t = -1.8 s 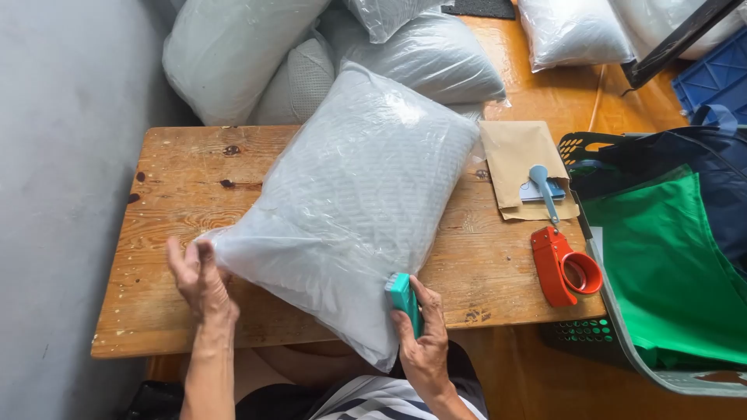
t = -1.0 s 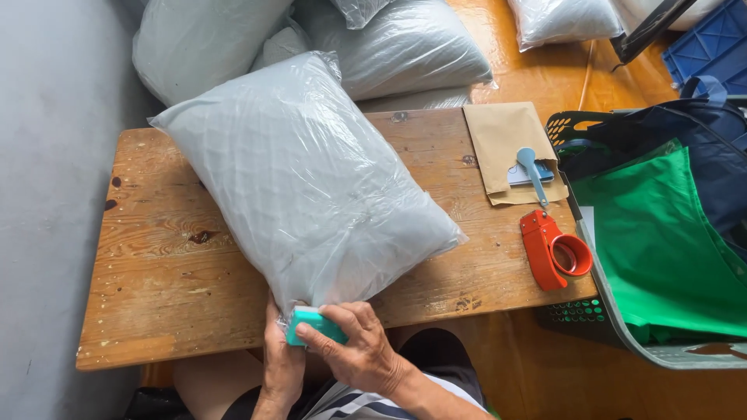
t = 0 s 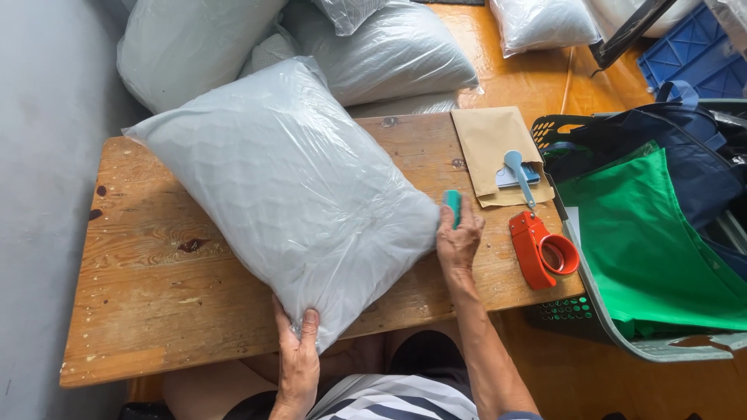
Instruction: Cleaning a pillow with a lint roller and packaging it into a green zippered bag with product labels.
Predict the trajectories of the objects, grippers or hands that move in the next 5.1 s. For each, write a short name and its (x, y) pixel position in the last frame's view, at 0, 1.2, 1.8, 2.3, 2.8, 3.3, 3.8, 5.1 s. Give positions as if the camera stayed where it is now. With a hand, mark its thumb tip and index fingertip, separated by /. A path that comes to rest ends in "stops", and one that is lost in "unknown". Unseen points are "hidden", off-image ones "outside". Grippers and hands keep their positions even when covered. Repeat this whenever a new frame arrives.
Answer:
white pillow in clear plastic wrap: (286, 196) (287, 198) (287, 199) (292, 199) (289, 199) (292, 199) (291, 206) (305, 203)
teal lint brush: (452, 208) (388, 231) (278, 267) (224, 320) (333, 378) (315, 372) (468, 229) (405, 268)
left hand: (309, 310)/(274, 290) (301, 321)/(288, 293) (291, 327)/(298, 297) (255, 338)/(295, 330) (244, 332)/(311, 299) (266, 315)/(329, 293) (300, 319)/(261, 306) (302, 320)/(313, 296)
right hand: (447, 206)/(468, 193) (379, 238)/(401, 209) (283, 280)/(269, 255) (249, 316)/(237, 317) (331, 396)/(322, 369) (321, 386)/(315, 355) (477, 216)/(469, 218) (400, 277)/(416, 244)

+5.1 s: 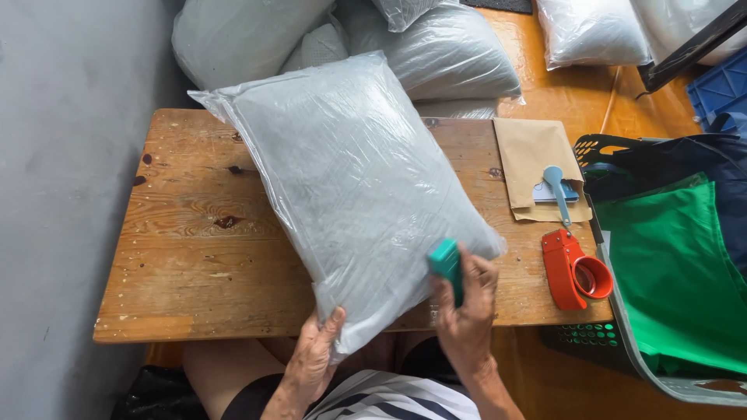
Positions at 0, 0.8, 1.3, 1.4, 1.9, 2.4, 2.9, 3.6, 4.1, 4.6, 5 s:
teal lint brush: (446, 268) (497, 248) (445, 252) (472, 236) (526, 232) (348, 326) (333, 324) (354, 385) (390, 260) (391, 263) (373, 277)
left hand: (339, 307)/(346, 285) (364, 303)/(368, 287) (358, 306)/(354, 304) (359, 303)/(349, 305) (358, 305)/(352, 289) (363, 342)/(320, 277) (254, 330)/(320, 280) (255, 328)/(317, 281) (329, 299)/(328, 298) (325, 295)/(321, 295) (331, 306)/(305, 268)
right hand: (439, 277)/(460, 245) (492, 252)/(511, 238) (438, 259)/(456, 240) (464, 238)/(489, 219) (533, 224)/(542, 217) (342, 346)/(339, 314) (332, 336)/(326, 314) (361, 407)/(356, 386) (387, 275)/(381, 246) (389, 278)/(397, 243) (368, 295)/(374, 261)

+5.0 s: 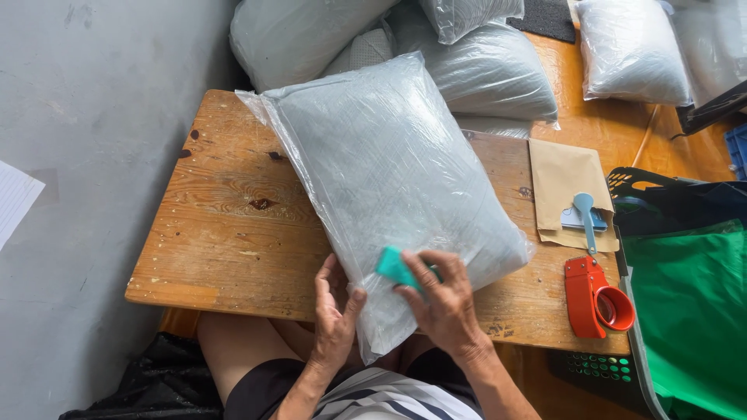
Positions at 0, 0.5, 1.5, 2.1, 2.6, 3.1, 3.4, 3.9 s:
white pillow in clear plastic wrap: (388, 196) (388, 195) (390, 215) (379, 230) (354, 229) (352, 223) (355, 217) (355, 215)
teal lint brush: (404, 270) (436, 176) (341, 318) (316, 184) (382, 145) (381, 160) (271, 269) (337, 222)
left hand: (359, 292)/(333, 255) (402, 305)/(342, 255) (369, 332)/(341, 281) (311, 332)/(283, 272) (235, 302)/(197, 297) (316, 299)/(298, 282) (329, 305)/(269, 277) (322, 304)/(279, 273)
right hand: (395, 287)/(409, 254) (431, 187)/(447, 153) (365, 328)/(331, 311) (328, 199)/(306, 176) (380, 157)/(377, 133) (386, 180)/(377, 145) (293, 286)/(255, 271) (347, 237)/(328, 220)

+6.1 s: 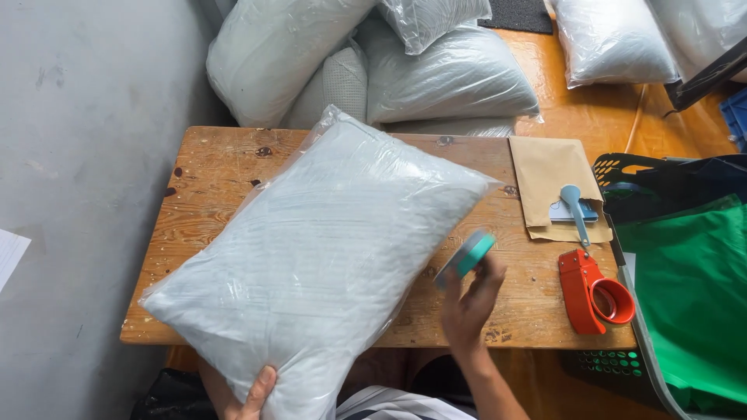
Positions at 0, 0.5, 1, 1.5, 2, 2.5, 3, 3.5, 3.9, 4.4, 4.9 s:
teal lint brush: (466, 258) (495, 200) (394, 242) (326, 336) (473, 192) (386, 205) (298, 301) (411, 153) (305, 214) (249, 270) (326, 133)
right hand: (454, 271)/(477, 257) (495, 199)/(518, 179) (393, 253)/(394, 234) (341, 355)/(315, 341) (474, 194)/(483, 180) (388, 219)/(382, 196) (304, 319)/(283, 303) (409, 164)/(422, 136) (327, 225)/(293, 208) (261, 283)/(236, 269) (323, 145)/(318, 127)

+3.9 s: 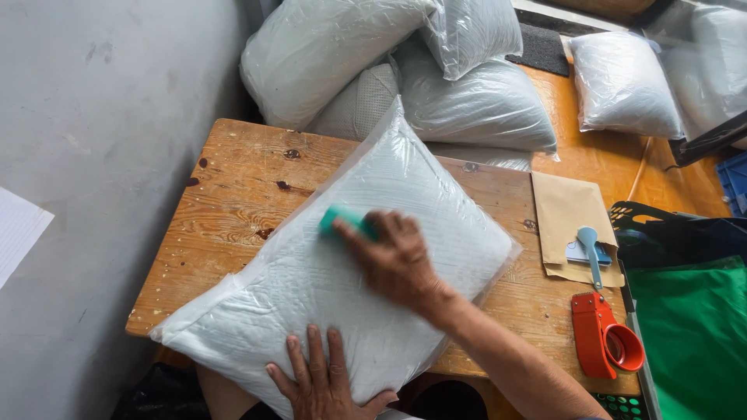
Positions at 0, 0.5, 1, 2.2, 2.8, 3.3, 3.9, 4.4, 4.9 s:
white pillow in clear plastic wrap: (348, 268) (347, 269) (350, 272) (352, 278) (350, 271) (332, 268) (330, 263) stops
teal lint brush: (347, 224) (288, 275) (375, 146) (423, 154) (405, 232) (489, 253) (441, 297) (499, 221) (458, 191)
left hand: (401, 389)/(331, 333) (399, 392)/(335, 338) (405, 389)/(339, 333) (401, 387)/(332, 330) (398, 385)/(326, 325) (311, 380)/(279, 271) (421, 326)/(402, 237) stops
right hand: (365, 237)/(337, 217) (297, 289)/(276, 272) (371, 157)/(367, 139) (416, 164)/(420, 139) (403, 250)/(397, 227) (493, 265)/(501, 238) (443, 316)/(449, 291) (495, 228)/(513, 213) (459, 195)/(462, 181)

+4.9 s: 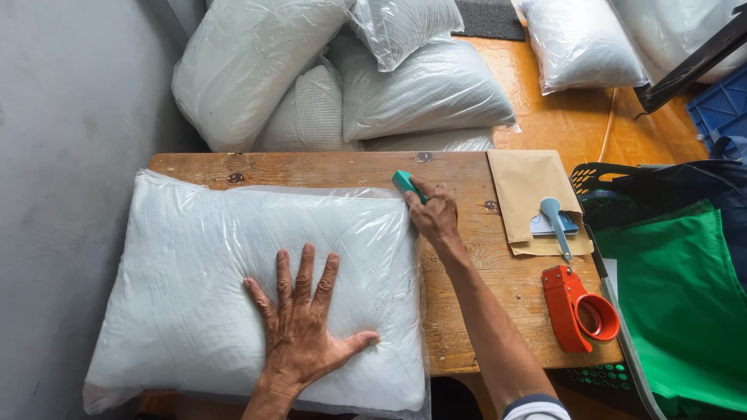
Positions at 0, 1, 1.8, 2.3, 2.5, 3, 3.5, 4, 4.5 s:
teal lint brush: (407, 188) (414, 256) (404, 234) (396, 315) (369, 286) outside (417, 338) (432, 361) (420, 364)
left hand: (378, 342)/(334, 255) (374, 328)/(332, 247) (357, 302)/(334, 251) (337, 283)/(336, 246) (335, 275)/(334, 241) (352, 280)/(334, 235) (357, 280)/(331, 234) (364, 261)/(330, 221) (151, 290)/(97, 283)
right hand: (408, 192)/(411, 176) (419, 279)/(419, 244) (407, 251)/(404, 219) (417, 331)/(395, 304) (384, 298)/(362, 270) outside (425, 362)/(413, 326) (421, 374)/(449, 345) (416, 383)/(443, 345)

